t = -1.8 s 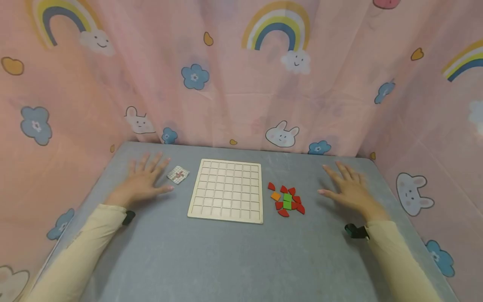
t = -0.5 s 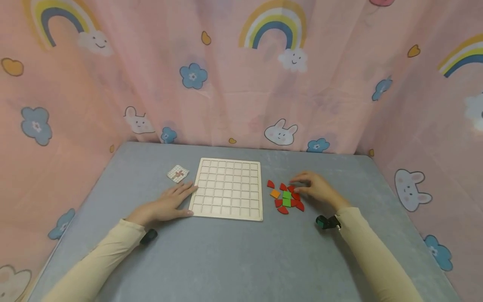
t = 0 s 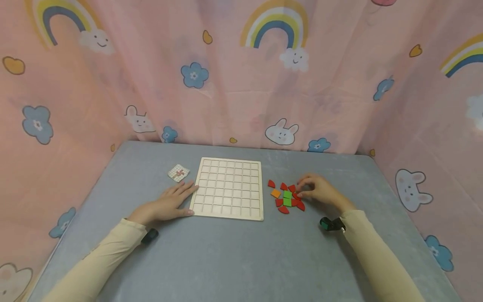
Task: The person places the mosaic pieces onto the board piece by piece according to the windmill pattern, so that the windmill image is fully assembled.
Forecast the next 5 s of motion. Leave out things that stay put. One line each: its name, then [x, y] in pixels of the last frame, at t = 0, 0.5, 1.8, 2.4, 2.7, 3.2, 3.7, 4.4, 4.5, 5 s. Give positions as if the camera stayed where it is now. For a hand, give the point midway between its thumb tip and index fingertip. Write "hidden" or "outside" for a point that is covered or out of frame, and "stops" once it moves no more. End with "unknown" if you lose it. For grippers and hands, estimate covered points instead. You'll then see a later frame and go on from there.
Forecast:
red quarter-circle mosaic piece: [297, 195] [298, 196] [296, 196] [295, 196] [296, 196] [295, 196] [295, 193] [284, 184] [280, 183] [265, 177]
right hand: [303, 193] [303, 196] [301, 196] [301, 197] [301, 197] [300, 197] [300, 194] [287, 186] [285, 185] [270, 178]

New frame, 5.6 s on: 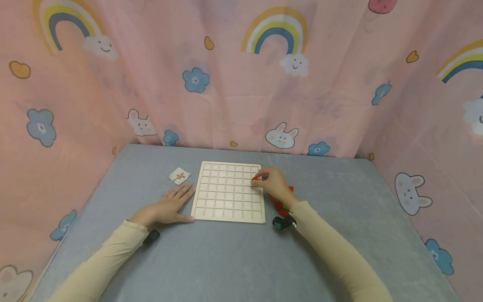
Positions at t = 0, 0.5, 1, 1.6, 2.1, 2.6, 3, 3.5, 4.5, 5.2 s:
red quarter-circle mosaic piece: [255, 179] [254, 178] [247, 176] [236, 175] stops
right hand: [259, 180] [259, 180] [252, 177] [241, 175] stops

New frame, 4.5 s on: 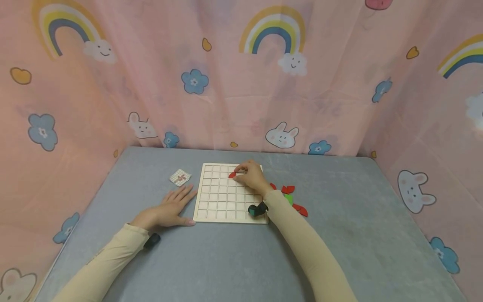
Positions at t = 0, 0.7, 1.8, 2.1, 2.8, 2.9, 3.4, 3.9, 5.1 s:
red quarter-circle mosaic piece: [291, 189] [291, 189] [291, 189] [291, 189] [291, 189] [291, 189] [292, 190] [293, 191] [280, 183]
right hand: [240, 175] [242, 173] [290, 180] [298, 185] [297, 188] [296, 189] [298, 190] [300, 191] [287, 184]

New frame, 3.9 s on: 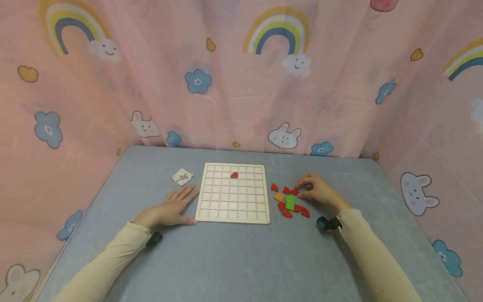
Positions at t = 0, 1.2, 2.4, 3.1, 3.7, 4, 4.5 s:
red quarter-circle mosaic piece: [295, 191] [282, 184] [244, 181] [235, 181] stops
right hand: [302, 192] [289, 185] [252, 182] [243, 182] stops

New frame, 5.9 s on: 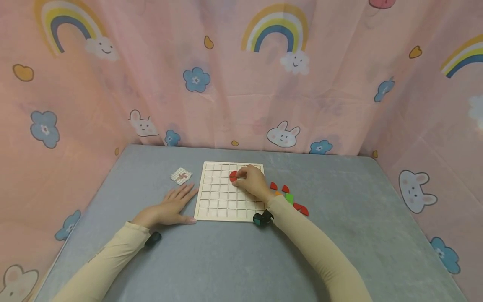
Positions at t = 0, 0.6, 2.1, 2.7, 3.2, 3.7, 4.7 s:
red quarter-circle mosaic piece: [305, 211] [305, 211] [303, 208] [303, 208] [304, 208] [305, 208] [298, 203]
right hand: [241, 180] [246, 179] [306, 207] [308, 209] [309, 210] [309, 210] [302, 203]

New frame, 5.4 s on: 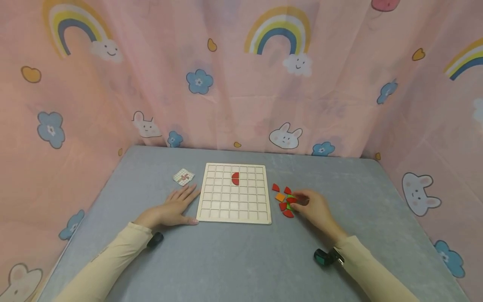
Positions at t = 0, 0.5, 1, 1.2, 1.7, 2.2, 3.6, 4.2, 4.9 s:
red quarter-circle mosaic piece: [291, 200] [280, 192] [265, 186] [260, 184] [250, 181] [245, 183] stops
right hand: [297, 199] [285, 193] [271, 186] [266, 184] [256, 181] [252, 181] stops

